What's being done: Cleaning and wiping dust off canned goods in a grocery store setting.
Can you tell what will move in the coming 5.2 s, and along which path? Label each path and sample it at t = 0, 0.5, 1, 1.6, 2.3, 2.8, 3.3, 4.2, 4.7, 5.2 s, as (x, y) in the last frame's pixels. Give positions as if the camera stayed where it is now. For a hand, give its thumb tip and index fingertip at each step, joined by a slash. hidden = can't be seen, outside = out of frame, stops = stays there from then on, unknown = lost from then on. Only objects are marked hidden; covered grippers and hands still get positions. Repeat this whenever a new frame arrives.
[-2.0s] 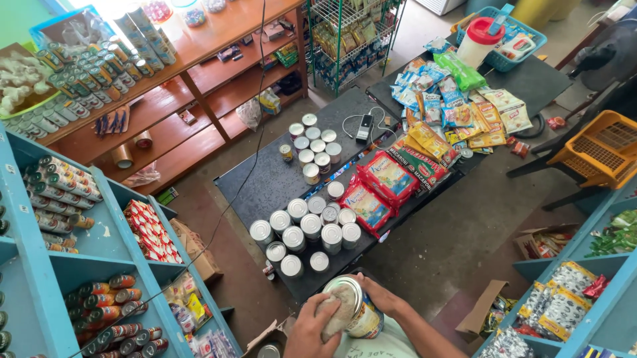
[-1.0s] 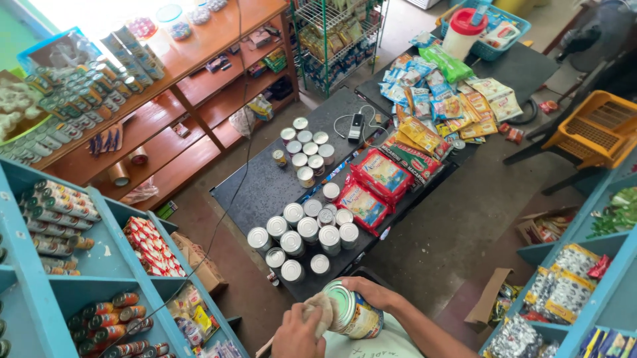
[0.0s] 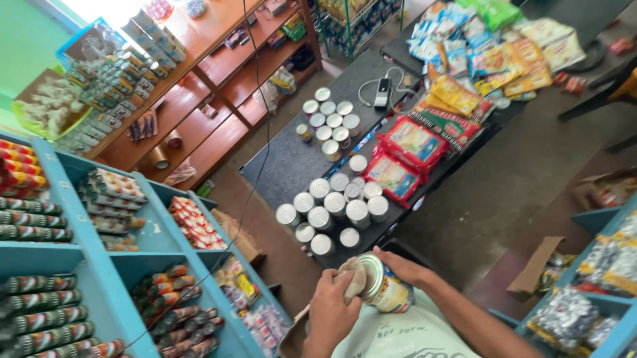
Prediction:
large can with blue and yellow label: (384, 286) (361, 309) (352, 326) (353, 326) (355, 327) (361, 324) (383, 299) (378, 297) stops
beige cleaning rag: (353, 276) (332, 290) (331, 298) (336, 296) (338, 298) (353, 285) (348, 267) (347, 281) (335, 280) (328, 284)
left hand: (354, 298)/(353, 274) (334, 314)/(332, 287) (324, 317)/(334, 295) (327, 314)/(340, 292) (326, 315)/(342, 296) (344, 309)/(355, 280) (349, 289)/(351, 259) (350, 302)/(351, 280) (335, 300)/(338, 281) (327, 302)/(331, 286)
right hand: (376, 249)/(361, 268) (355, 273)/(346, 292) (354, 289)/(340, 303) (357, 292)/(342, 303) (360, 292)/(339, 297) (363, 278)/(349, 296) (369, 249)/(368, 276) (351, 245)/(345, 272) (356, 246)/(347, 272) (360, 246)/(354, 270)

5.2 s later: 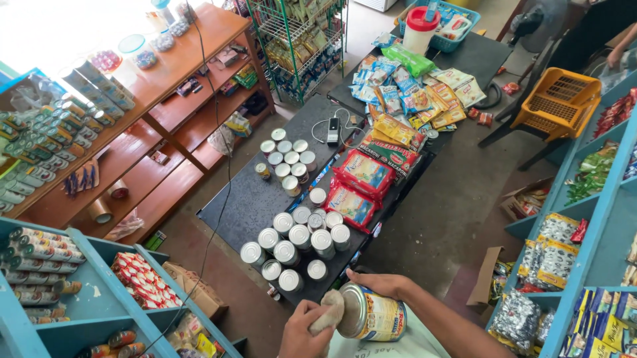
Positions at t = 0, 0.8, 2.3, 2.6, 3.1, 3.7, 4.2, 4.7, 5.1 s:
large can with blue and yellow label: (373, 315) (381, 303) (377, 307) (379, 303) (368, 290) (360, 293) (359, 294) (366, 272) (366, 269)
beige cleaning rag: (329, 310) (348, 298) (341, 298) (350, 299) (330, 303) (333, 296) (339, 286) (328, 287) (326, 284)
left hand: (330, 328)/(332, 312) (356, 320)/(351, 299) (355, 317)/(342, 291) (363, 320)/(351, 293) (315, 306)/(325, 294) (327, 298)/(336, 295) (323, 287)/(344, 288) (326, 290)/(331, 282) (324, 286)/(331, 281)
right hand: (352, 270)/(348, 295) (353, 269)/(351, 295) (350, 269)/(344, 296) (356, 262)/(337, 281) (362, 252)/(339, 268) (348, 260)/(326, 266) (351, 264)/(328, 271) (354, 242)/(343, 262) (351, 245)/(345, 258)

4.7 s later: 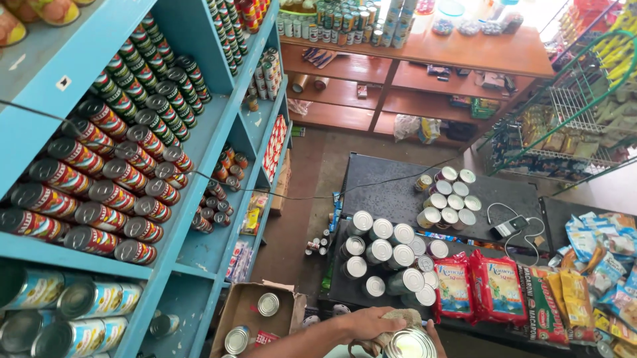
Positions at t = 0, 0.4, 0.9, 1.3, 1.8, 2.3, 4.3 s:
beige cleaning rag: (400, 322) (401, 319) (402, 319) (402, 319) (400, 317) (386, 315) (378, 293)
left hand: (401, 323)/(403, 322) (401, 319)/(404, 322) (400, 320)/(405, 321) (401, 320)/(406, 322) (398, 321)/(404, 319) (390, 320)/(399, 313) (374, 299)/(372, 295)

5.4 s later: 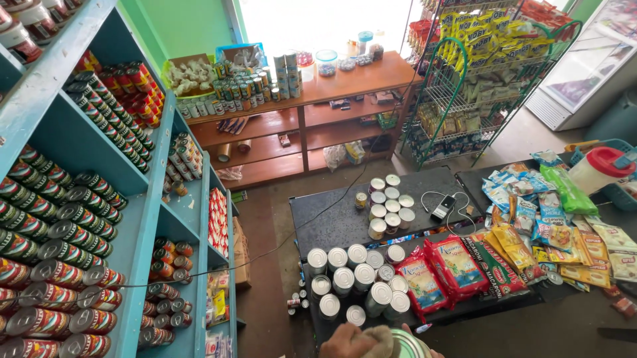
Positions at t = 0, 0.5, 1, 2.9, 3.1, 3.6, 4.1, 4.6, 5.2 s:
large can with blue and yellow label: hidden hidden (407, 355) hidden hidden hidden outside outside outside
beige cleaning rag: (379, 342) (382, 345) (393, 354) (398, 347) (397, 345) (404, 342) (395, 343) (386, 348) (389, 350)
left hand: (362, 345)/(365, 347) (369, 347)/(374, 347) outside outside/(393, 334) (391, 357)/(383, 334) outside/(410, 351) outside/(390, 347) outside/(390, 356) outside

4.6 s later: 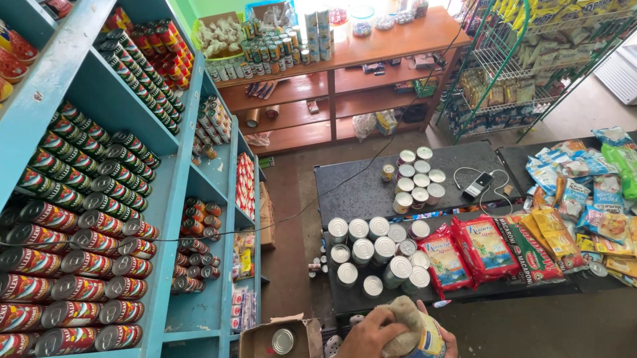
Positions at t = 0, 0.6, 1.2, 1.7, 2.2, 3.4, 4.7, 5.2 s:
large can with blue and yellow label: (427, 337) (429, 340) (427, 346) (432, 341) (421, 340) (415, 339) (416, 347) (410, 329)
beige cleaning rag: (402, 324) (405, 328) (401, 318) (397, 334) (401, 349) (405, 348) (382, 325) (396, 343)
left hand: (397, 342)/(405, 333) (400, 347)/(409, 337) (399, 344)/(406, 324) outside/(398, 339) outside/(401, 356) outside (375, 345)/(380, 332) outside/(397, 351)
right hand: (442, 329)/(417, 305) (447, 332)/(422, 301) (449, 337)/(426, 303) (459, 337)/(435, 305) (448, 337)/(425, 306) (439, 328)/(413, 302) (444, 333)/(416, 306) (436, 323)/(408, 297)

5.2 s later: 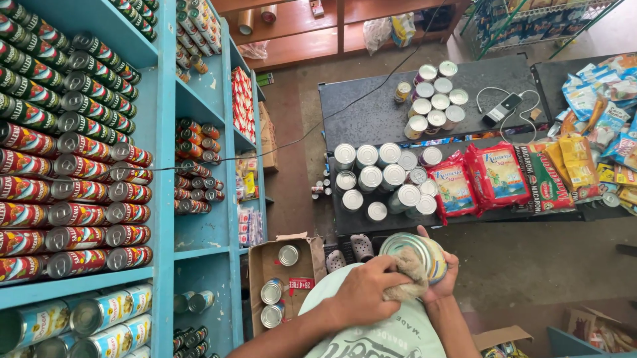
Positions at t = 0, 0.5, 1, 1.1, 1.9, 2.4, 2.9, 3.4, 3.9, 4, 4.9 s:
large can with blue and yellow label: (418, 259) (421, 268) (422, 267) (421, 267) (406, 258) (400, 246) (368, 236) (363, 244) (364, 259) (363, 265) (319, 246)
beige cleaning rag: (407, 275) (323, 234) (315, 242) (319, 242) (335, 229) (375, 229) (332, 240) (296, 272) (315, 255) (325, 256) (286, 238)
left hand: (394, 300)/(407, 283) (306, 248)/(315, 220) (298, 243)/(311, 224) (302, 240)/(317, 227) (341, 240)/(327, 226) (387, 253)/(379, 229) (346, 254)/(339, 247) (296, 272)/(292, 263) (315, 259)/(311, 246) (322, 259)/(316, 245) (291, 259)/(312, 244)
right hand: (446, 254)/(419, 228) (448, 249)/(418, 222) (445, 245)/(413, 219) (444, 245)/(412, 220) (432, 236)/(400, 219) (411, 227)/(387, 224) (384, 215)/(355, 200) (386, 220)/(353, 204) (386, 230)/(350, 215) (384, 234)/(348, 217) (355, 232)/(338, 217)

